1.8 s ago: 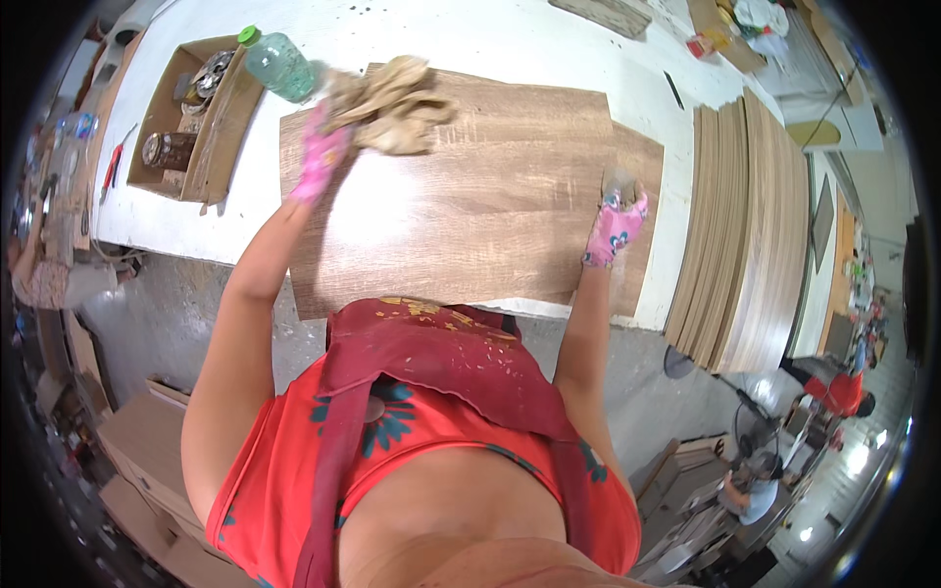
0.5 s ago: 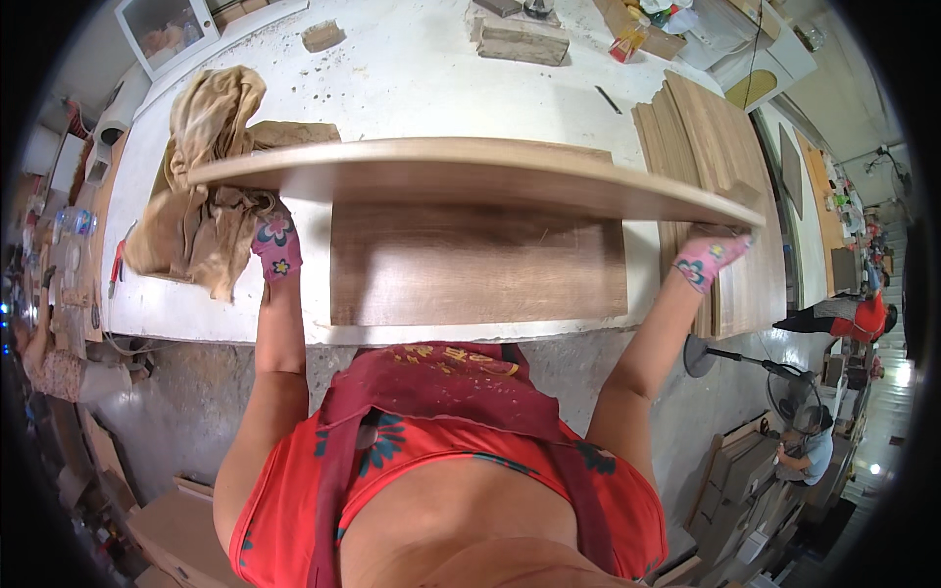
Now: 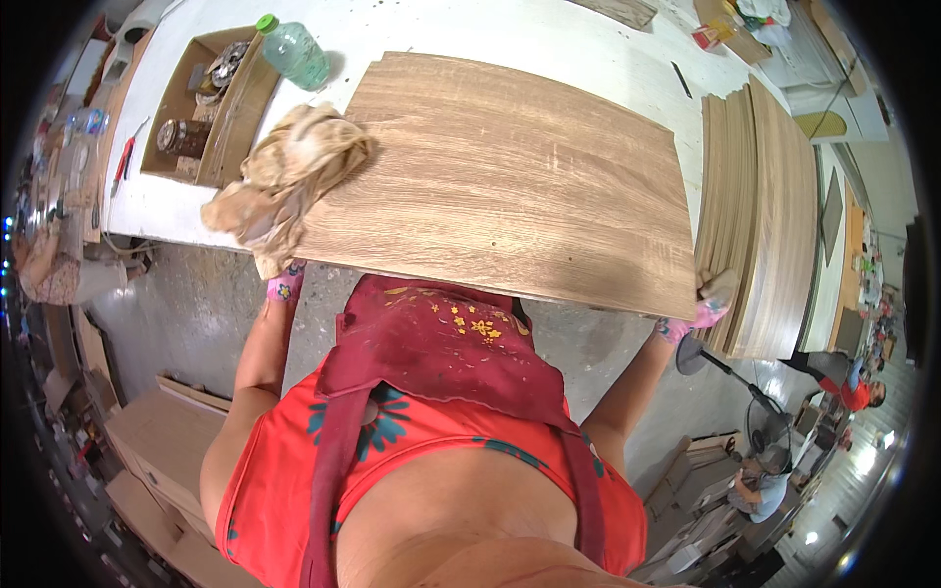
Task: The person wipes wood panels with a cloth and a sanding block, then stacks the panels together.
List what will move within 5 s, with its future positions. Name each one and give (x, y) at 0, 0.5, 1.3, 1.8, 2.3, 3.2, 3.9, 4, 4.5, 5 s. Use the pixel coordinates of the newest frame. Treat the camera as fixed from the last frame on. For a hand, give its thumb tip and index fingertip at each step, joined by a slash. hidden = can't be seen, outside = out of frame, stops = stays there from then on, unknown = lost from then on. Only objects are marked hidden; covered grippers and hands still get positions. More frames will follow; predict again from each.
crumpled tan cloth: (291, 176) (492, 241) (532, 241) (538, 242) (544, 254) (542, 269) (528, 275) (530, 267) (545, 232) (532, 164)
gray sanding block: (718, 285) (672, 221) (339, 243) (382, 46) (403, 61) (600, 94) (668, 153) (669, 180) (643, 338) (593, 296)
wood-grain panel: (497, 179) (516, 175) (501, 172) stops
left hand: (264, 203)/(264, 197) (489, 204)/(488, 184) (491, 223)/(497, 205) (527, 215)/(535, 200) (536, 215)/(550, 204) (554, 246)/(573, 240) (535, 252)/(551, 251) (540, 246)/(558, 241) (533, 204)/(550, 176) (512, 156)/(517, 115)
right hand: (718, 295)/(717, 276) (685, 224)/(674, 196) (351, 250)/(340, 223) (378, 54)/(391, 31) (398, 67)/(417, 57) (602, 97)/(618, 100) (672, 156)/(679, 166) (671, 180)/(680, 189) (647, 328)/(651, 331) (577, 300)/(606, 296)

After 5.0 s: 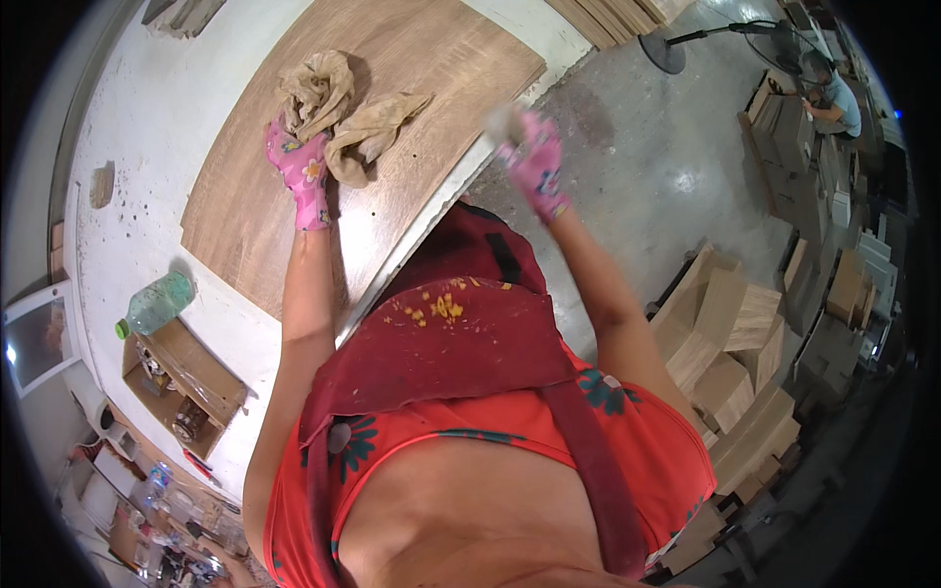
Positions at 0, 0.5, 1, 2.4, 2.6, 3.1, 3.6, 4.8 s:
crumpled tan cloth: (341, 115) (339, 116) (331, 131) (358, 261) (420, 204) (532, 86) (554, 67) (310, 366)
gray sanding block: (504, 123) (551, 65) (440, 220) (522, 18) (509, 25) (557, 41) (572, 2) outside
left hand: (322, 132)/(285, 112) (318, 125)/(286, 111) (288, 130)/(276, 111) (368, 297)/(333, 251) (425, 255)/(403, 187) (508, 101)/(531, 51) (551, 57)/(545, 37) (319, 377)/(316, 372)
right hand: (497, 143)/(515, 109) (545, 78)/(563, 54) (450, 240)/(446, 196) (534, 28)/(531, 9) (517, 31)/(519, 14) (559, 49)/(540, 46) outside outside

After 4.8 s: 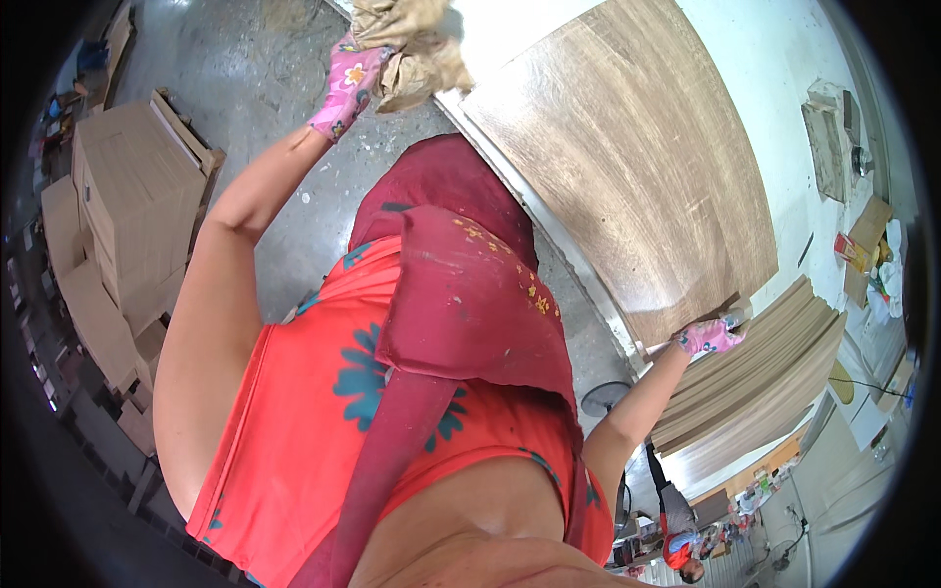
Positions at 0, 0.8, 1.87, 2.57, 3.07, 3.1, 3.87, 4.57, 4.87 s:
crumpled tan cloth: (412, 47) (634, 27) (752, 261) (636, 361) (737, 266) (732, 277) (753, 231) (604, 14) (460, 103)
gray sanding block: (738, 313) (734, 311) (647, 285) (597, 272) (579, 249) (577, 247) (627, 273) (665, 267) (671, 265)
left hand: (394, 57)/(399, 52) (602, 23)/(626, 6) (757, 260)/(773, 258) (637, 336)/(653, 367) (761, 283)/(777, 291) (746, 287)/(763, 297) (745, 225)/(771, 215) (590, 18)/outside (441, 123)/(446, 80)
right hand: (737, 312)/(750, 318) (733, 311)/(739, 318) (656, 292)/(656, 262) (605, 279)/(597, 251) (593, 259)/(589, 229) (592, 259)/(587, 229) (642, 280)/(626, 249) (692, 286)/(664, 241) (694, 287)/(671, 243)

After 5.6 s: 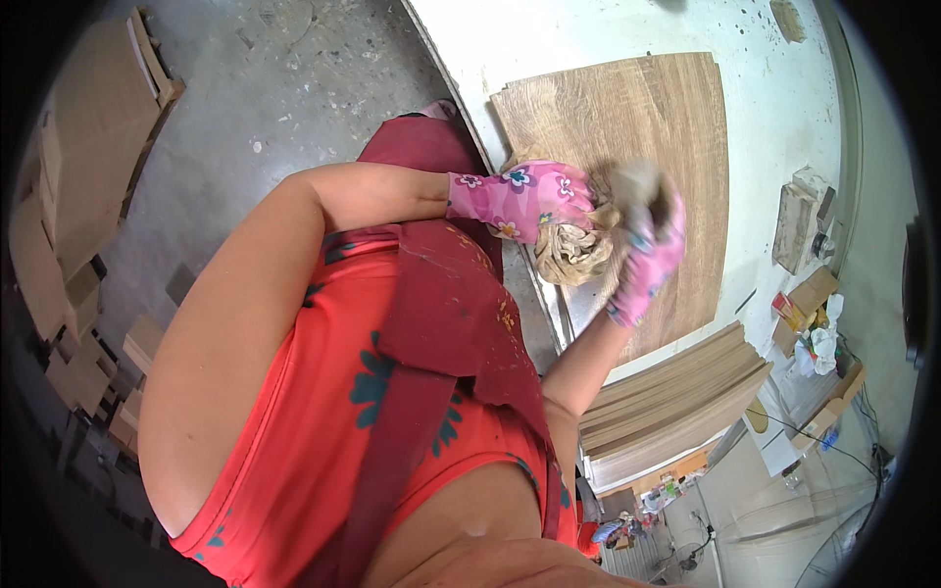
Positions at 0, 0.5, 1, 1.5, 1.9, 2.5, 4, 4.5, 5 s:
crumpled tan cloth: (573, 243) (560, 262) (556, 261) (560, 260) (568, 249) (474, 186) (535, 239) (540, 245) (533, 247)
gray sanding block: (634, 188) (519, 95) (530, 92) (527, 99) (620, 103) (695, 228) (532, 112) (525, 82) (513, 93)
left hand: (549, 244)/(572, 221) (533, 247)/(537, 241) (544, 245)/(547, 240) (539, 248)/(551, 236) (549, 246)/(587, 218) (445, 193)/(457, 152) (533, 239)/(553, 225) (534, 241)/(559, 229) (535, 229)/(562, 218)
right hand: (636, 206)/(660, 178) (520, 116)/(540, 76) (529, 110)/(556, 75) (525, 117)/(551, 82) (603, 114)/(644, 101) (697, 234)/(710, 226) (540, 136)/(554, 89) (526, 103)/(547, 67) (510, 112)/(537, 76)

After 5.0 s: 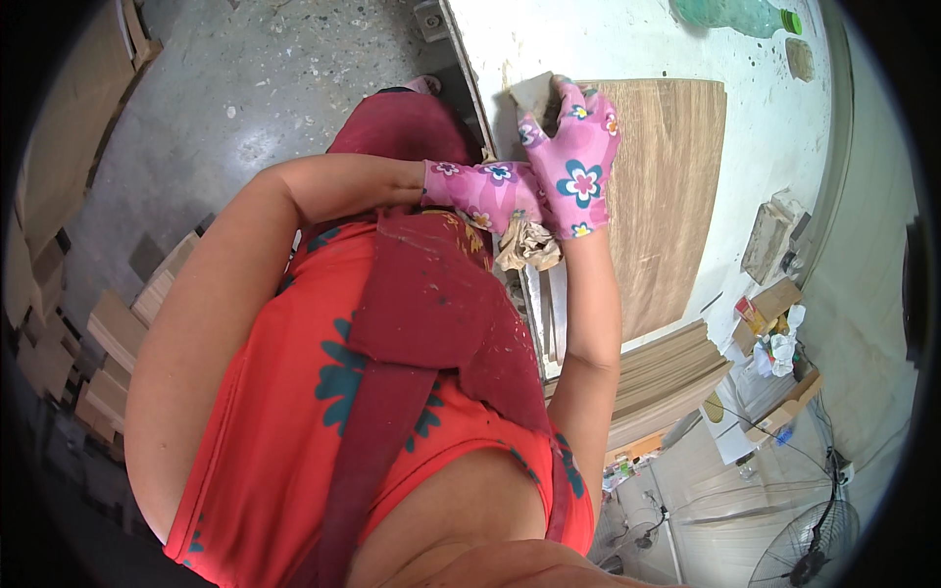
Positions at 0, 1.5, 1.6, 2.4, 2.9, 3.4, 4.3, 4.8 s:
crumpled tan cloth: (528, 244) (523, 184) (500, 98) (630, 62) (618, 79) (437, 184) (582, 85) (581, 21)
gray sanding block: (534, 96) (691, 163) (706, 198) (705, 182) (708, 187) (715, 205) (607, 338) (533, 342)
wood-grain panel: (635, 213) (635, 213) (635, 213) (635, 213) (635, 213) (635, 213) (629, 238) (606, 250)
left hand: (531, 227)/(559, 219) (488, 196)/(528, 148) (484, 127)/(500, 75) (637, 63)/(645, 46) (619, 82)/(620, 59) (414, 179)/(448, 160) (586, 87)/(593, 61) (585, 10)/(590, 17)
right hand: (528, 114)/(560, 82) (687, 164)/(710, 166) (702, 195)/(717, 201) (697, 183)/(718, 194) (701, 186)/(721, 196) (709, 206)/(720, 216) (605, 335)/(605, 349) (533, 337)/(541, 347)

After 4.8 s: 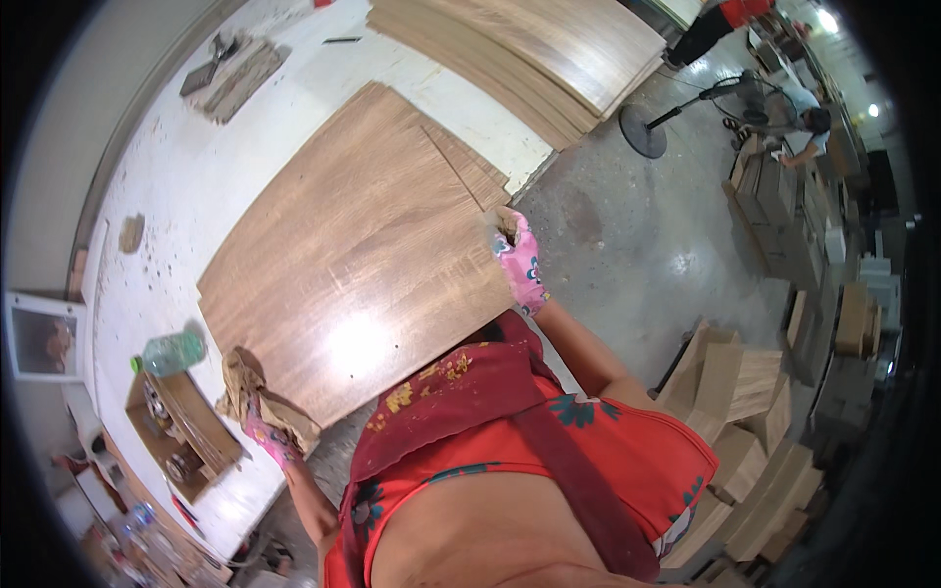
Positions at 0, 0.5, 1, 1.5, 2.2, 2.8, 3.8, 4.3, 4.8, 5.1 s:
crumpled tan cloth: (257, 397) (246, 237) (503, 49) (492, 1) (417, 169) (331, 211) (361, 250) (384, 257) (385, 203) (385, 201)
gray sanding block: (500, 226) (660, 156) (700, 147) (657, 94) (574, 93) (294, 413) (271, 370) (201, 271) (342, 115) (412, 69)
wood-grain panel: (353, 257) (450, 136) (554, 44) (531, 8) outside stops
left hand: (251, 407)/(252, 392) (241, 257)/(248, 230) (489, 38)/(475, 18) outside (406, 174)/(395, 157) (349, 299)/(348, 283) (349, 258)/(344, 235) (367, 205)/(352, 187) (377, 211)/(356, 181) (378, 215)/(357, 181)
right hand: (492, 234)/(502, 210) (667, 161)/(667, 142) (702, 151)/(698, 139) (637, 112)/(655, 105) (579, 103)/(579, 78) (303, 404)/(282, 399) (268, 363)/(257, 346) (204, 267)/(212, 253) (342, 122)/(349, 105) (405, 74)/(415, 56)

